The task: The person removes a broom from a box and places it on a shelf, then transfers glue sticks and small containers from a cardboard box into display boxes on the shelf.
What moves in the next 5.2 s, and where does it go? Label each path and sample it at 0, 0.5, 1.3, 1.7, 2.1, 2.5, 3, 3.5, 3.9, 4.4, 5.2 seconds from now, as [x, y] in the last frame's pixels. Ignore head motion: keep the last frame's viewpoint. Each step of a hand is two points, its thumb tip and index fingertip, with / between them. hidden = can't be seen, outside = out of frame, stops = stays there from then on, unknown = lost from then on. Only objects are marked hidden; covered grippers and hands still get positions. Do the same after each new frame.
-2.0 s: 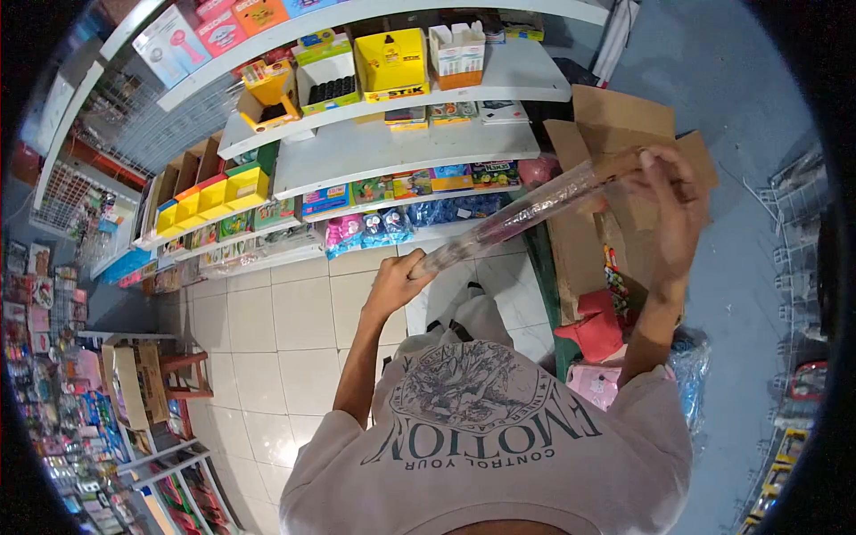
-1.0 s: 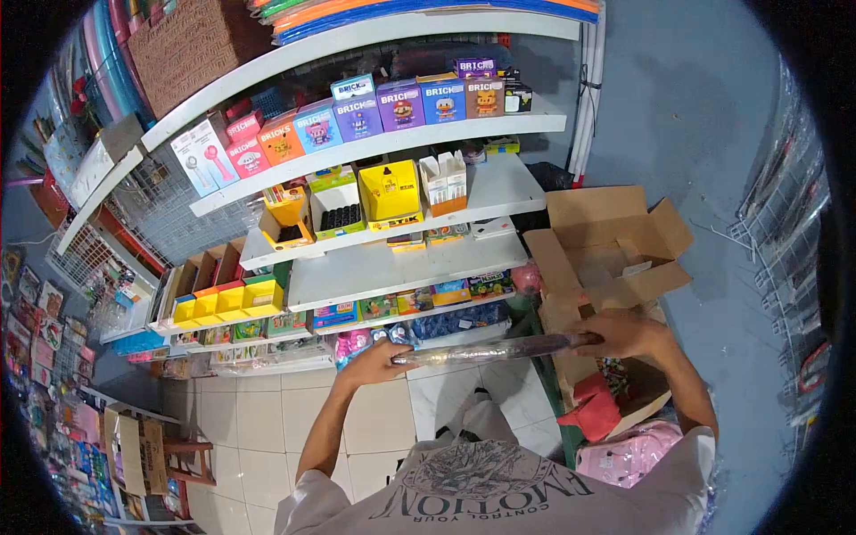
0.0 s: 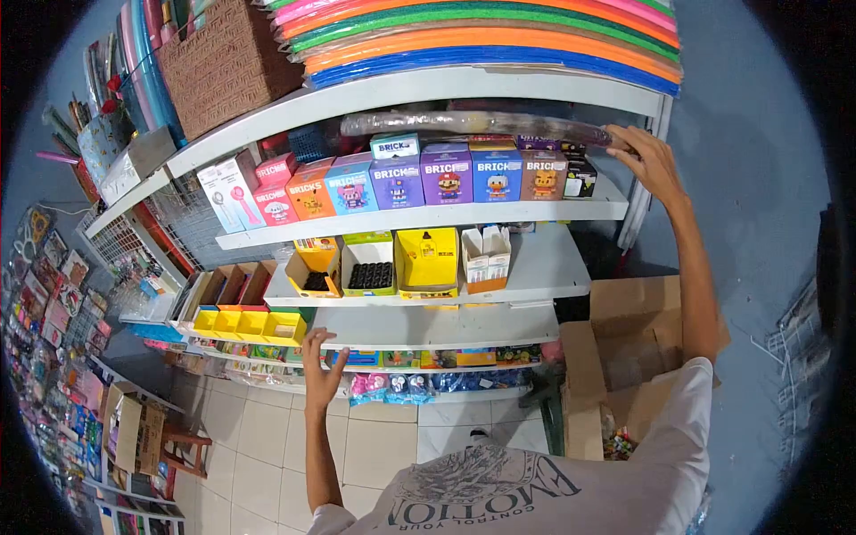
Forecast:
orange display box of black markers: [314, 269] [314, 269] [314, 269] [314, 269] [314, 269] [314, 269] [314, 269] [323, 271] [329, 270] [331, 270] [336, 267]
left hand: [346, 352]/[333, 338] [370, 351]/[362, 344] [390, 384]/[380, 380] [404, 392]/[395, 388] [396, 393]/[390, 388] [376, 370]/[349, 350] [324, 301]/[278, 269] [340, 300]/[306, 274] [343, 301]/[306, 277] [341, 302]/[310, 279] [344, 304]/[313, 279]
right hand: [613, 153]/[613, 131] [594, 121]/[600, 110] [553, 127]/[546, 110] [553, 139]/[545, 123] [600, 133]/[599, 115] [662, 231]/[667, 225] [509, 294]/[529, 246] [493, 287]/[502, 262] [491, 291]/[506, 252] [492, 288]/[516, 249] [507, 286]/[515, 259]

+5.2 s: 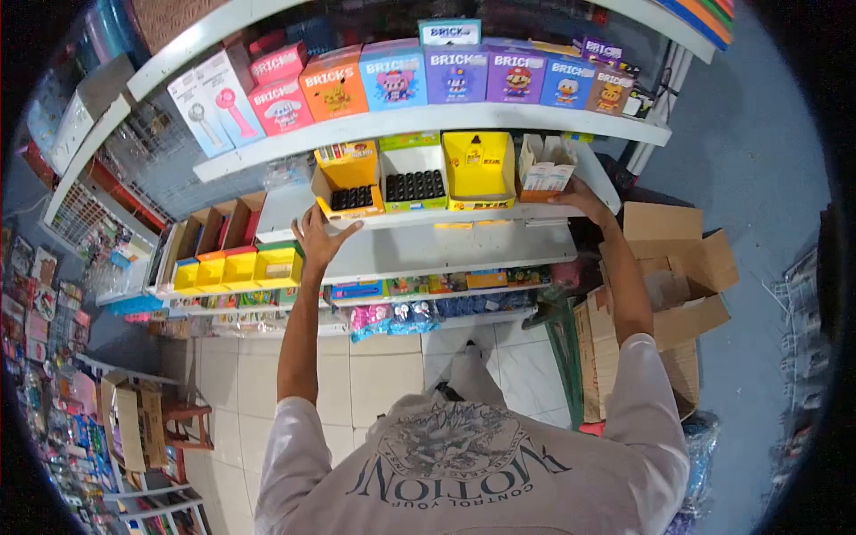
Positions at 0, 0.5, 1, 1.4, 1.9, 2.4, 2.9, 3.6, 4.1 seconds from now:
orange display box of black markers: [348, 185] [362, 181] [375, 177] stops
green and white display box of black markers: [413, 175] [428, 172] [440, 170] stops
yellow glue stick display box: [479, 170] [492, 168] [502, 167] stops
left hand: [360, 228]/[318, 203] [373, 230]/[329, 202] [382, 229]/[343, 198] [380, 224]/[342, 197] [391, 231]/[366, 209] [448, 210]/[453, 193] [452, 211]/[455, 196] [455, 212]/[457, 190] [397, 219]/[389, 201]
right hand: [551, 201]/[552, 172] [560, 201]/[561, 172] [564, 198]/[565, 174] [563, 203]/[563, 176] [535, 222]/[548, 203] [503, 206]/[505, 196] [501, 208]/[504, 194] [503, 211]/[507, 192] [516, 349]/[516, 342]

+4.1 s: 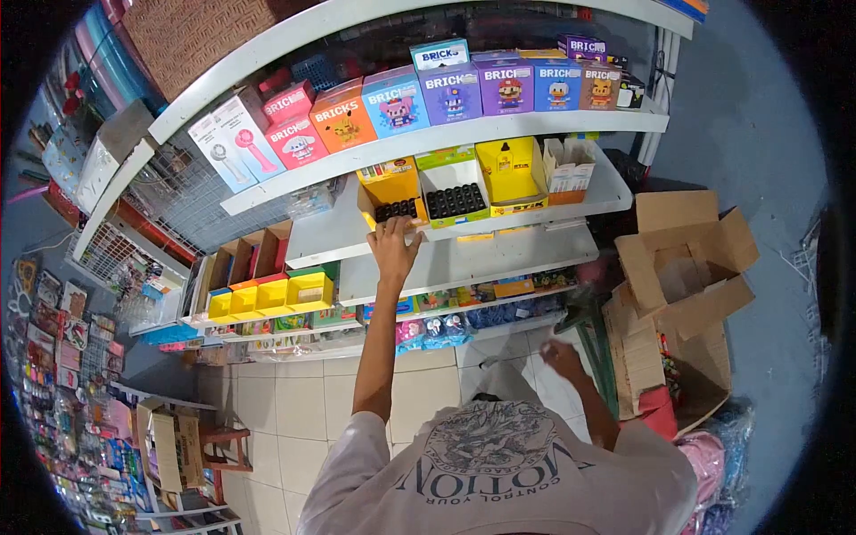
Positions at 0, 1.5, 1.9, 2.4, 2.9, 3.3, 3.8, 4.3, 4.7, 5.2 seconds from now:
clear plastic container: [682, 273] [682, 273] [682, 273] [682, 273] [682, 273] [682, 273] [682, 273] [695, 257] [718, 239] [661, 204]
left hand: [418, 236]/[408, 220] [435, 233]/[414, 225] [451, 242]/[441, 225] [446, 232]/[434, 217] [521, 329]/[514, 313] [633, 286]/[632, 276] [680, 286]/[687, 278] [687, 264]/[691, 258] [715, 278]/[727, 264] [663, 273]/[667, 243]
right hand: [544, 352]/[545, 345] [558, 396]/[559, 393] [555, 394]/[557, 390] [562, 400]/[558, 399] [585, 409]/[585, 405] [642, 400]/[640, 399] [698, 369]/[698, 368] [703, 352]/[705, 351] [702, 295]/[739, 281] [669, 252]/[682, 210]

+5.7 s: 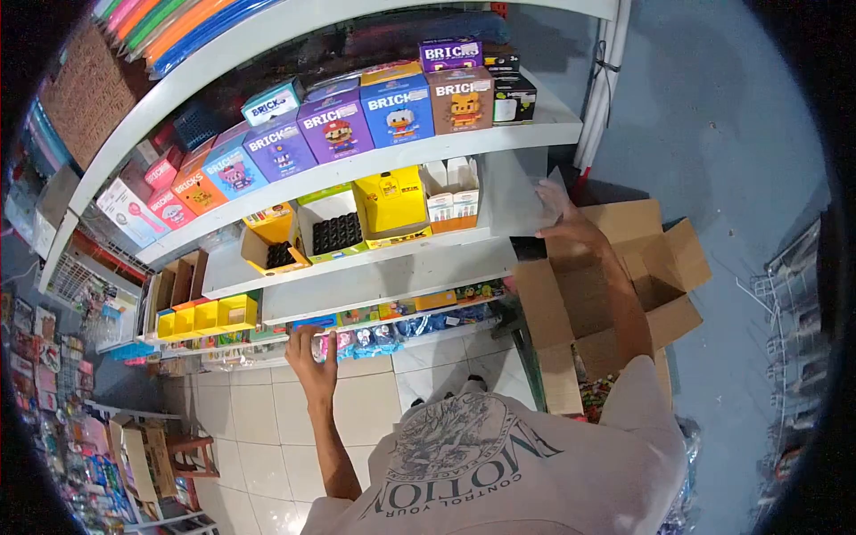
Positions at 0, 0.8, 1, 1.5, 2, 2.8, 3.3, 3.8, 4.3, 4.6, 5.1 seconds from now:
white and orange carton: [451, 194] [451, 194] [451, 194] [455, 195] [454, 195] [434, 201] stops
clear plastic container: [523, 193] [513, 188] [513, 187] [511, 189] [510, 189] [512, 191] [506, 190] [504, 189] [499, 189] [493, 190] [487, 189]
left hand: [333, 337]/[321, 331] [308, 305]/[278, 300] [409, 266]/[395, 241] [437, 212]/[446, 189] [431, 210]/[441, 197] [312, 256]/[290, 256] [237, 272]/[239, 267] [262, 263]/[250, 261] [288, 274]/[245, 262] [283, 276]/[243, 261] [281, 277]/[242, 263]
right hand: [538, 236]/[543, 180] [524, 227]/[522, 176] [524, 227]/[520, 178] [524, 226]/[520, 178] [522, 227]/[518, 177] [522, 228]/[519, 178] [521, 228]/[514, 177] [516, 228]/[510, 178] [512, 227]/[504, 177] [505, 228]/[503, 176] [499, 230]/[493, 183]

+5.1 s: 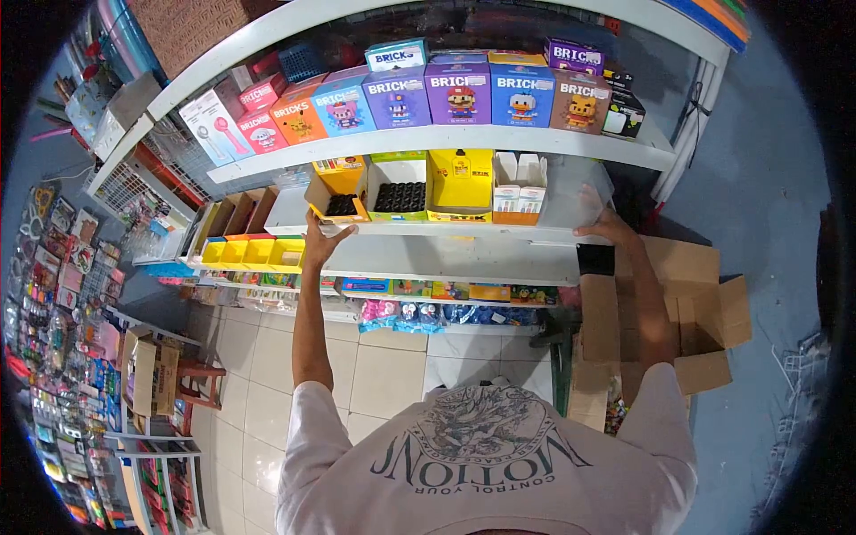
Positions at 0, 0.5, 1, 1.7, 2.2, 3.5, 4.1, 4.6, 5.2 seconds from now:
open cardboard box with long flaps: [659, 316] [659, 316] [659, 316] [659, 316] [659, 316] [677, 324] [661, 354] [598, 448] outside
left hand: [353, 228]/[316, 206] [415, 236]/[405, 211] [454, 224]/[455, 214] [463, 225]/[464, 206] [507, 229]/[504, 200] [654, 331]/[681, 285] [658, 280]/[653, 267] [630, 360]/[624, 343] outside
right hand: [576, 236]/[579, 191] [575, 236]/[583, 192] [575, 237]/[585, 189] [577, 241]/[587, 190] [589, 238]/[611, 191] [680, 379]/[677, 376] [642, 411]/[643, 402] [526, 469]/[537, 469] outside

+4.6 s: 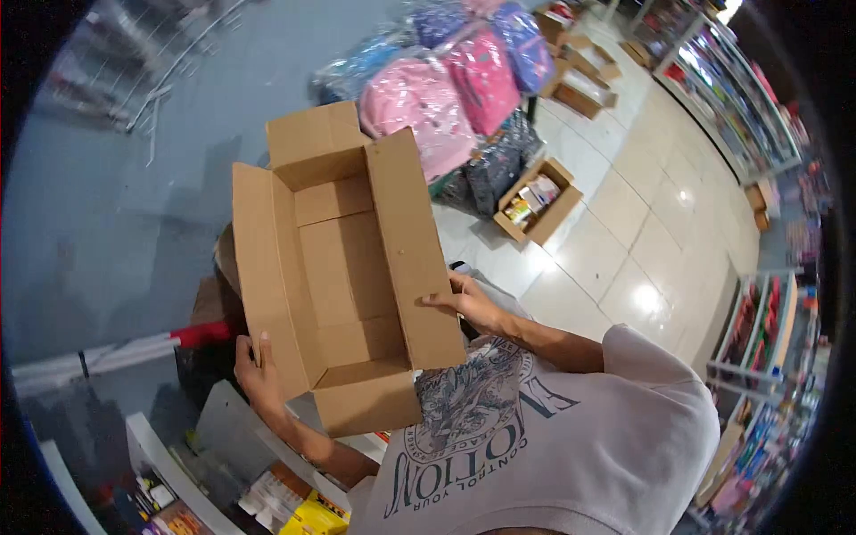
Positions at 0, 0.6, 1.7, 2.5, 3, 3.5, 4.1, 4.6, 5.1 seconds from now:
open cardboard box with long flaps: [342, 267] [581, 177] [603, 206] [583, 219] [583, 219] hidden hidden hidden hidden
red cloth: [382, 211] [382, 211] [382, 211] [382, 211] [382, 211] [386, 209] [305, 291] [366, 382] [423, 410]
left hand: [261, 333]/[259, 346] [517, 171]/[497, 176] [564, 227]/[560, 219] [422, 281]/[419, 281] [385, 357]/[380, 356] [348, 323]/[344, 322] [294, 293]/[280, 294] [352, 397]/[358, 393] [418, 492]/[408, 477]
right hand: [425, 299]/[418, 280] [577, 240]/[570, 239] [599, 258]/[597, 260] [527, 233]/[524, 237] [412, 235]/[404, 216] [374, 213]/[364, 203] [280, 293]/[279, 293] [344, 393]/[345, 394] [416, 435]/[406, 439]

